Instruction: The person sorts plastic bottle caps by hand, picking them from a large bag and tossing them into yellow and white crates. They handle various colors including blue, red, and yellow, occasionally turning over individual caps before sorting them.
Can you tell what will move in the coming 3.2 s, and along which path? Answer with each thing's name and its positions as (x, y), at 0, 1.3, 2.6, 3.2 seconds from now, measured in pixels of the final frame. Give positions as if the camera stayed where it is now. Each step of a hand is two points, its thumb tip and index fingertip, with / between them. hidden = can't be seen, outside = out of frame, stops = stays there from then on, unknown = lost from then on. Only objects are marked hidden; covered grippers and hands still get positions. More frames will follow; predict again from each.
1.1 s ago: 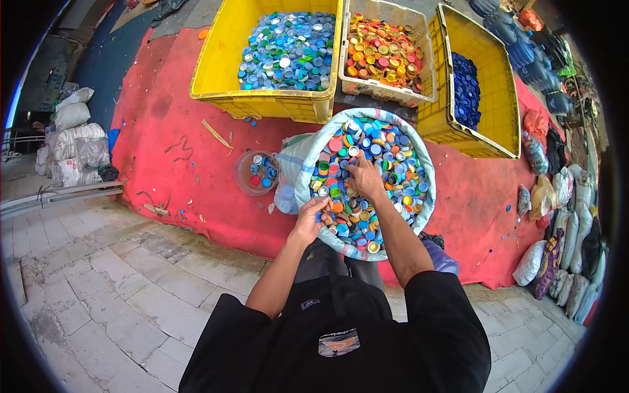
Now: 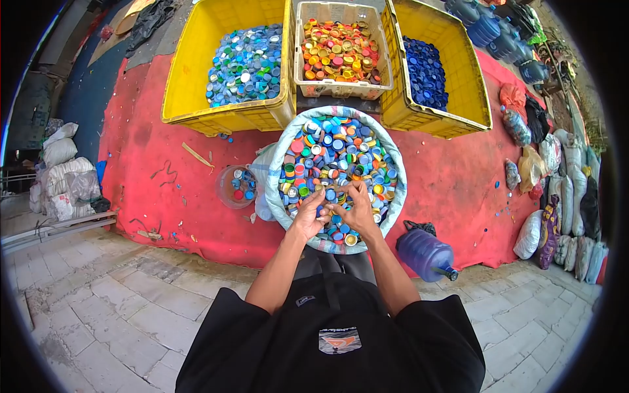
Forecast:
handful of dark blue bottle caps: (322, 211) (319, 207) (298, 206) (276, 208)
left hand: (322, 191)/(328, 191) (319, 193)/(318, 176) (298, 188)/(302, 189) (267, 194)/(274, 197)
right hand: (331, 207)/(338, 190) (321, 201)/(330, 188) (330, 197)/(335, 190) (312, 173)/(319, 173)

